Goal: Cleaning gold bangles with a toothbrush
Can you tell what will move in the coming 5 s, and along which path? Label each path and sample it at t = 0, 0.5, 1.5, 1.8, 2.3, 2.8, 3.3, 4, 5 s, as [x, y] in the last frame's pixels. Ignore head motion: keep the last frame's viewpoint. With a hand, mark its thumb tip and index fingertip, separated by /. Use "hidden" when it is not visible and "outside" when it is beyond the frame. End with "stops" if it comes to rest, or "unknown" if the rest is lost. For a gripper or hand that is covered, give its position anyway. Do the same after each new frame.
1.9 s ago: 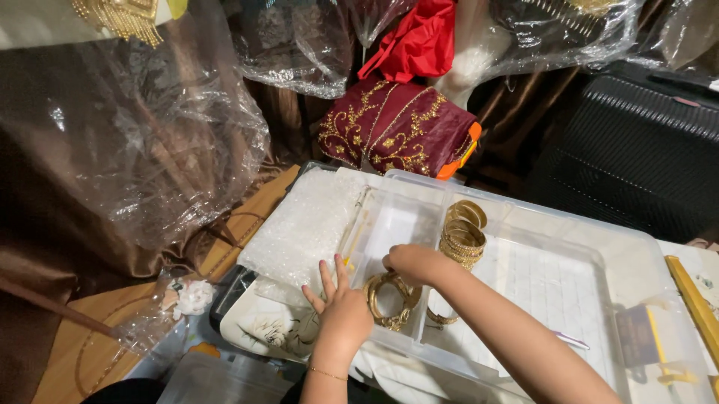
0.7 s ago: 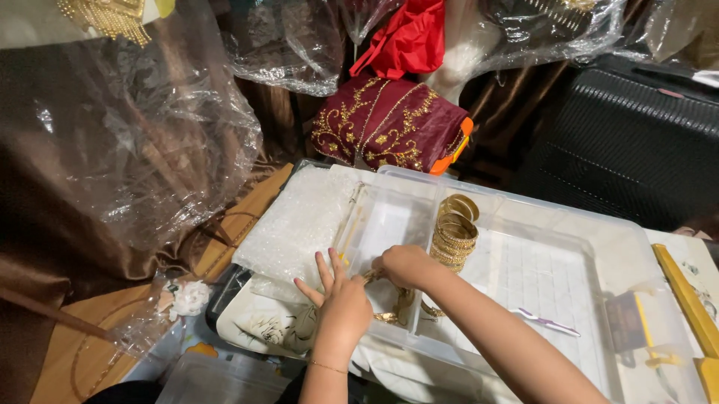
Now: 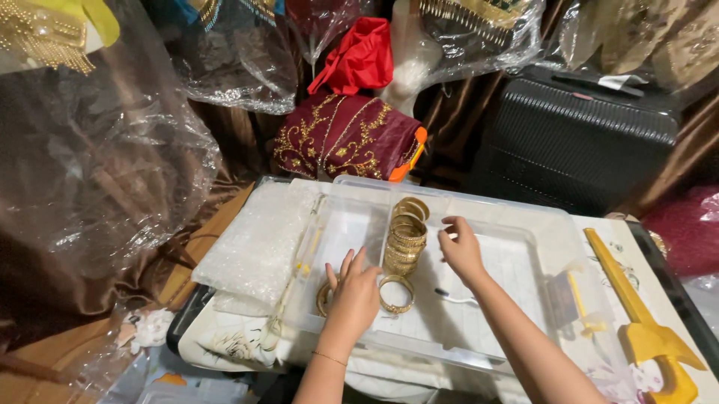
bunch of thin gold bangles: [407, 235] [410, 230] [410, 233] [411, 234] [375, 218] [350, 244] stops
ornate gold bangle with clasp: [394, 294] [394, 294] [394, 294] [394, 294] [394, 294] [394, 294] [394, 294] [399, 295] [405, 246]
left hand: [373, 286]/[380, 275] [357, 274]/[359, 268] [340, 271]/[347, 263] [331, 271]/[338, 263] [317, 261]/[323, 249] [308, 260]/[316, 249] [313, 261]/[321, 250] [380, 282]/[388, 278] [354, 265]/[362, 257]
right hand: [441, 235]/[443, 221] [420, 229]/[416, 237] [412, 235]/[422, 240] [426, 236]/[423, 237] [387, 206]/[394, 202] [361, 230]/[355, 231] [361, 234]/[349, 224] [415, 294]/[423, 305] [420, 248]/[423, 248]

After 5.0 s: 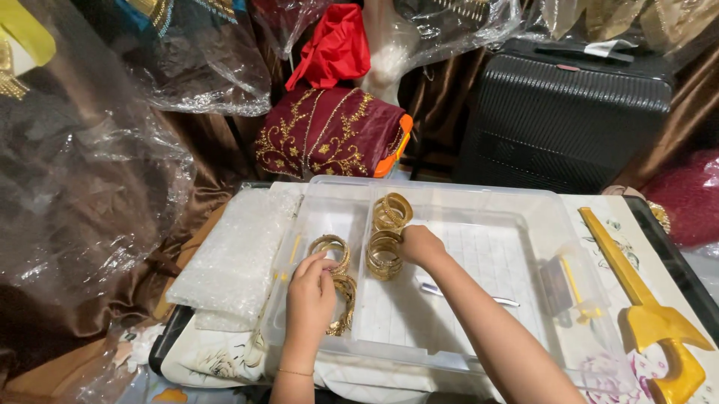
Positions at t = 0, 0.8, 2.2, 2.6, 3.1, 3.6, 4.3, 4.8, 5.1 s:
ornate gold bangle with clasp: [385, 249] [387, 232] [326, 297] stops
wide textured gold bangle: [384, 263] [384, 263] [384, 263] [386, 264] [401, 258] [345, 204] [335, 220] stops
left hand: [327, 277]/[335, 267] [291, 276]/[300, 266] [319, 282]/[325, 271] [327, 288]/[335, 282] [318, 294]/[328, 278] [328, 291]/[327, 277] [328, 294]/[327, 277] stops
right hand: [402, 249]/[405, 249] [408, 228]/[410, 234] [394, 242]/[392, 234] [392, 258]/[404, 264] [420, 252]/[415, 254] [365, 200]/[364, 198] [349, 219]/[348, 222] [340, 197]/[340, 194] [384, 210]/[394, 200]

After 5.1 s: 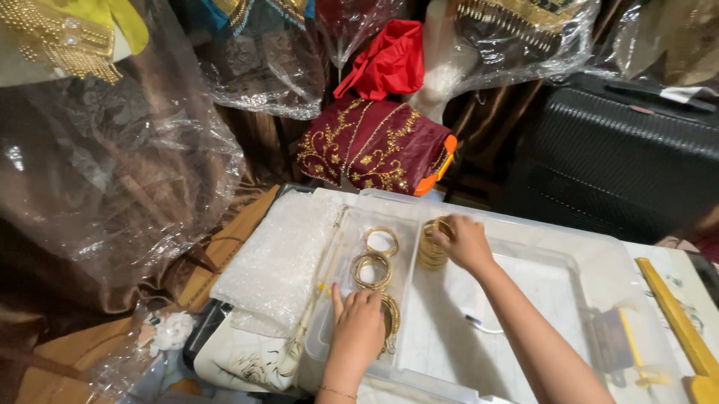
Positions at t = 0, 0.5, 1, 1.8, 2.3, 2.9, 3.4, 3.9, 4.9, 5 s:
small bunch of gold bangles: [437, 233] [440, 237] [418, 215] [380, 232] [380, 233] [384, 239] stops
gold bangle: [434, 246] [434, 246] [434, 246] [434, 246] [434, 246] [435, 246] [439, 243] [394, 245] [375, 270] [379, 281]
left hand: [379, 315]/[379, 299] [379, 317]/[377, 300] [379, 316]/[377, 296] [379, 315]/[378, 299] [380, 315]/[378, 299] [378, 303]/[380, 285] [351, 297]/[355, 277] [359, 307]/[361, 294] [358, 317]/[356, 312] [356, 318]/[355, 311]
right hand: [436, 235]/[446, 226] [439, 260]/[438, 252] [418, 240]/[419, 231] [395, 245]/[393, 248] [396, 240]/[386, 235] [442, 244]/[452, 261] [450, 251]/[451, 259] [410, 245]/[412, 250] [383, 256]/[386, 259] [380, 270]/[380, 265]

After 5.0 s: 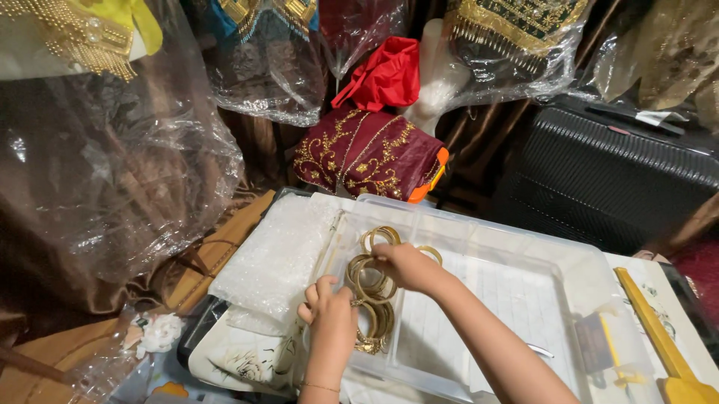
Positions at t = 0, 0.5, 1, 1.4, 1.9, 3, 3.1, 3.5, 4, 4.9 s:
plain gold bangle: [427, 259] [427, 259] [427, 259] [427, 259] [439, 261] [389, 246] stops
left hand: [353, 314]/[351, 307] [373, 311]/[359, 313] [366, 316]/[357, 322] [369, 301]/[364, 295] [353, 297]/[358, 287] [359, 303]/[359, 293] [358, 303]/[360, 292] [367, 311]/[367, 285] [408, 316]/[397, 285] outside
right hand: [377, 268]/[377, 263] [376, 299]/[377, 290] [375, 303]/[376, 296] [438, 254]/[454, 258] [452, 263]/[453, 260] [400, 235]/[395, 229] [406, 232]/[397, 220] [488, 304]/[482, 290] outside outside

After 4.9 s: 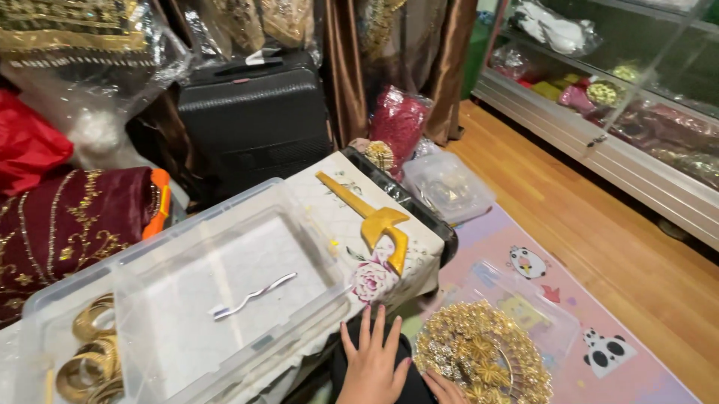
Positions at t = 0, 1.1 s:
left hand: [410, 362]/[398, 320] [292, 359]/[295, 349]
right hand: [430, 392]/[422, 376] [379, 345]/[365, 311]

